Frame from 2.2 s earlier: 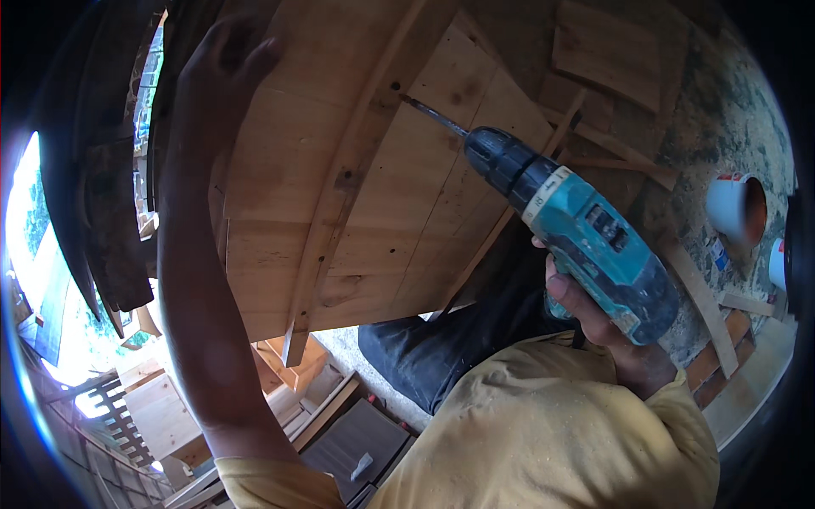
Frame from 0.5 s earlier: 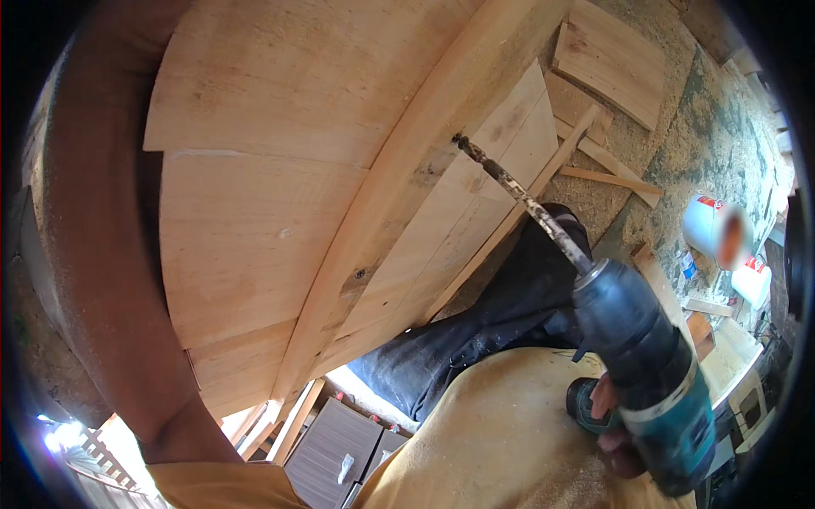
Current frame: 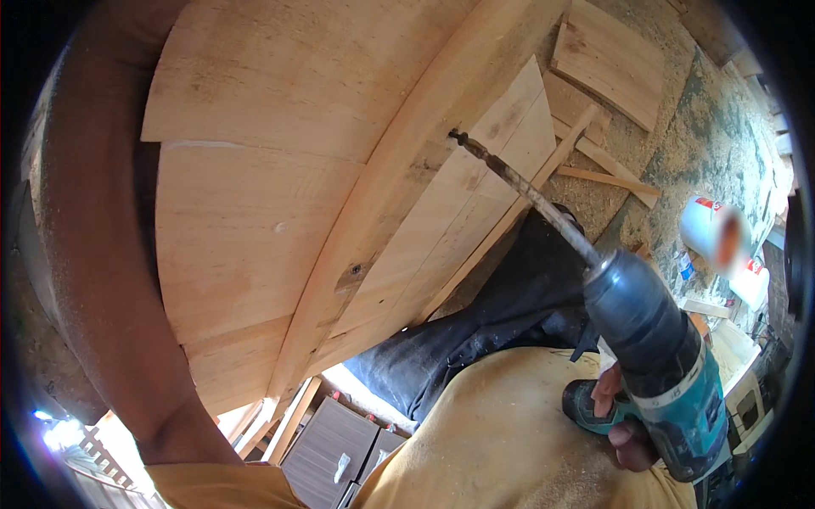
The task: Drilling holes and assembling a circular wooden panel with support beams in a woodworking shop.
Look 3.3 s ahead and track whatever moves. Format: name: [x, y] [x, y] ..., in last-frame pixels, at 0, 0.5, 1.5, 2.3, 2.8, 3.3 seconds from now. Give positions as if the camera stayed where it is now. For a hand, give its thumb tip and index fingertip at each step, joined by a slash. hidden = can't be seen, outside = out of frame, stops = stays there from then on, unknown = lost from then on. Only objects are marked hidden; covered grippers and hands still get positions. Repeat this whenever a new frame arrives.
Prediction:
teal cordless drill: [662, 372] [692, 354] [696, 350] [709, 355] [720, 345] [723, 359]
wooden plank panel with support beams: [341, 188] [345, 194] [343, 194] [380, 242] [389, 256] [389, 256]
right hand: [485, 246]/[497, 249] [641, 430]/[641, 407] [646, 434]/[646, 379] [653, 441]/[657, 365] [679, 415]/[692, 319] [688, 407]/[693, 336]

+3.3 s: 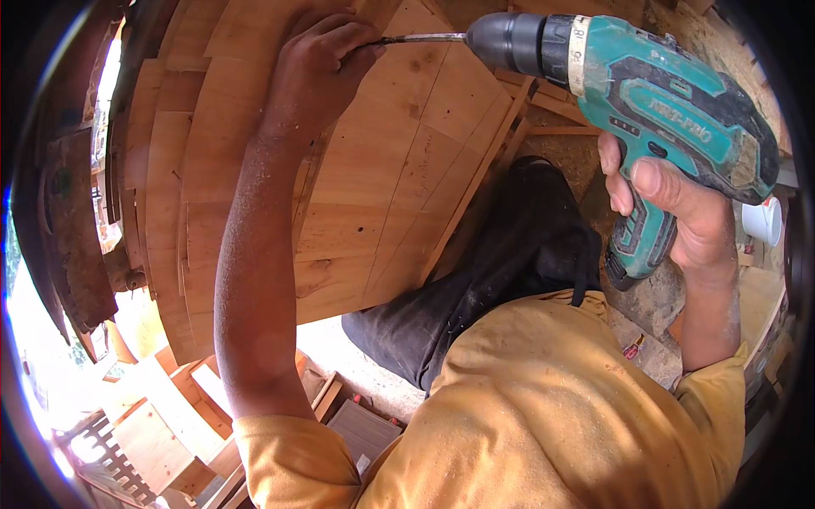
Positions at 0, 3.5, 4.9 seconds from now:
teal cordless drill: [643, 108] [612, 269] [580, 205]
right hand: [638, 169]/[606, 119] [568, 351]/[555, 295] [566, 290]/[563, 242]

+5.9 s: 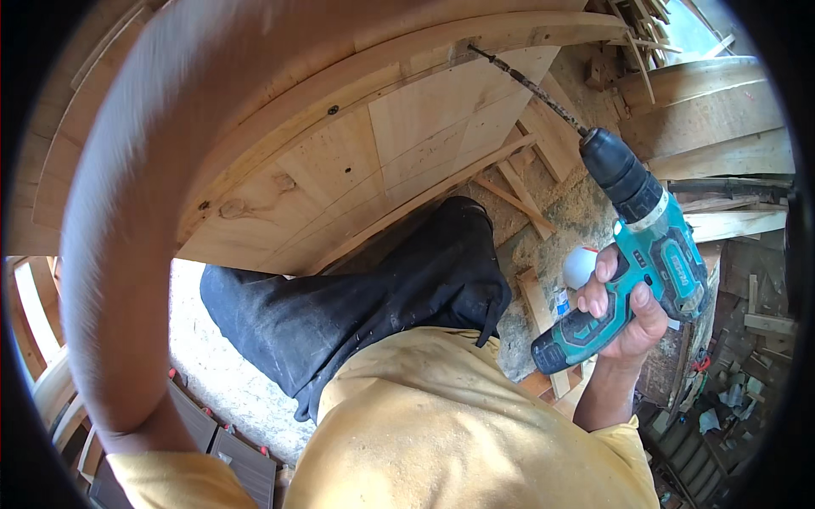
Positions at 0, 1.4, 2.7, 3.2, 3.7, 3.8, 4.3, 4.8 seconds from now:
teal cordless drill: [652, 248] [661, 244] [651, 244] [628, 288] [612, 302] [590, 310] [547, 286] [556, 276]
wooden plank panel with support beams: [357, 140] [357, 140] [357, 140] [357, 140] [357, 140] [357, 140] [311, 133] [298, 140]
left hand: outside [459, 43]/[469, 33] [457, 51]/[452, 54] outside unknown
right hand: [649, 286]/[616, 232] [650, 287]/[627, 224] [635, 284]/[623, 225] [613, 316]/[603, 270] [586, 336]/[586, 279] [560, 354]/[561, 289] [507, 329]/[503, 278] [533, 333]/[515, 263]

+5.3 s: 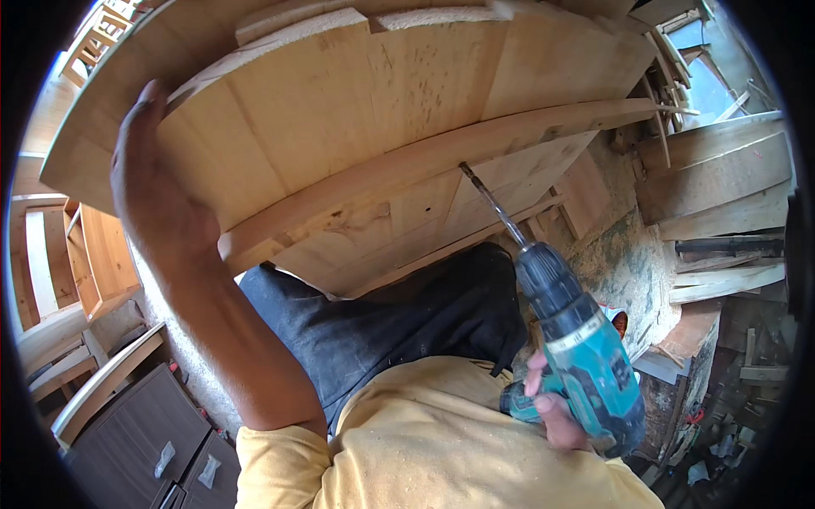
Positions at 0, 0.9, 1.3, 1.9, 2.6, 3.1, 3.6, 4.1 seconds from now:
teal cordless drill: [586, 363] [577, 366] [562, 364] [566, 369] [573, 361] [566, 369] [575, 394] [566, 404]
wooden plank panel with support beams: [407, 165] [405, 150] [429, 158] [404, 161] [404, 186] [392, 178] [373, 185] [383, 166]
left hand: [146, 110]/[162, 86] [135, 117]/[151, 104] [264, 104]/[206, 94] [147, 212]/[172, 131] [192, 251]/[213, 186] [104, 245]/[177, 164] [104, 287]/[161, 214] [51, 160]/[131, 81]
right hand: [530, 395]/[538, 359] [529, 399]/[533, 352] [520, 393]/[521, 358] [521, 391]/[522, 359] [531, 394]/[532, 352] [522, 406]/[522, 362] [527, 414]/[536, 365] [552, 371]/[561, 369]

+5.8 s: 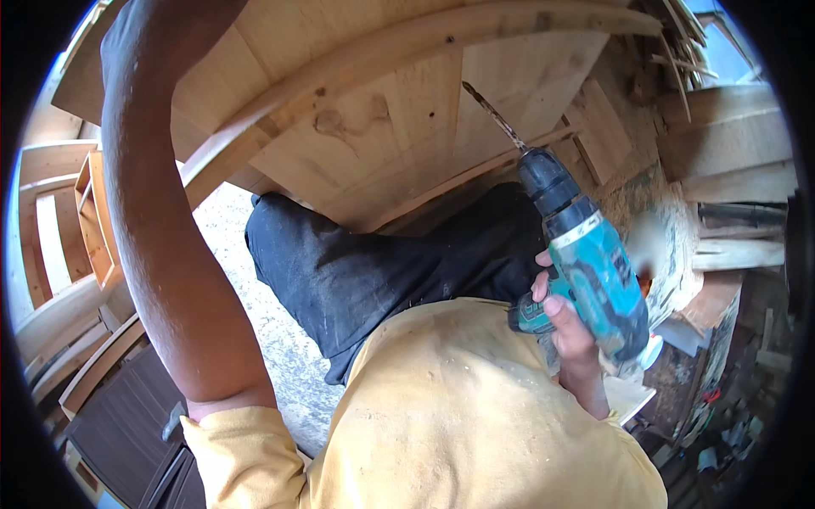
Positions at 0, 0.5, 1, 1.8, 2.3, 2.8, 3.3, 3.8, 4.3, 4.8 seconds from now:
teal cordless drill: [588, 261] [554, 246] [561, 268] hidden hidden hidden hidden hidden hidden hidden
wooden plank panel with support beams: [388, 95] [398, 98] [403, 100] [494, 93] [449, 78] [447, 78] [435, 81] [456, 108] [460, 115] [466, 113]
right hand: [542, 290]/[545, 263] [546, 246]/[543, 230] [558, 276]/[553, 253] [533, 293]/[532, 292] [638, 179]/[644, 172] outside outside [701, 20]/[697, 14] [708, 25]/[706, 25] unknown

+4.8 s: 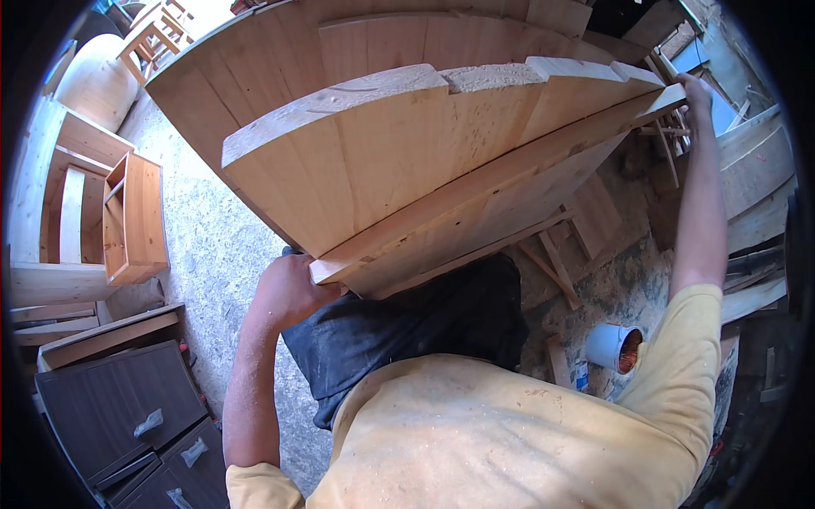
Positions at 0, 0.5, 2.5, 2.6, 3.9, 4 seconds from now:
wooden plank panel with support beams: [446, 185] [447, 183] [445, 172] [448, 173] [245, 194] [264, 232]
left hand: [334, 296]/[322, 270] [333, 296]/[318, 272] [254, 239]/[217, 211] [265, 245]/[216, 227] [283, 336]/[236, 288] [326, 281]/[258, 198]
right hand: [679, 71]/[677, 78] [673, 61]/[666, 78] [604, 162]/[597, 160] [609, 157]/[604, 154] [328, 155]/[364, 118] [294, 162]/[330, 122]

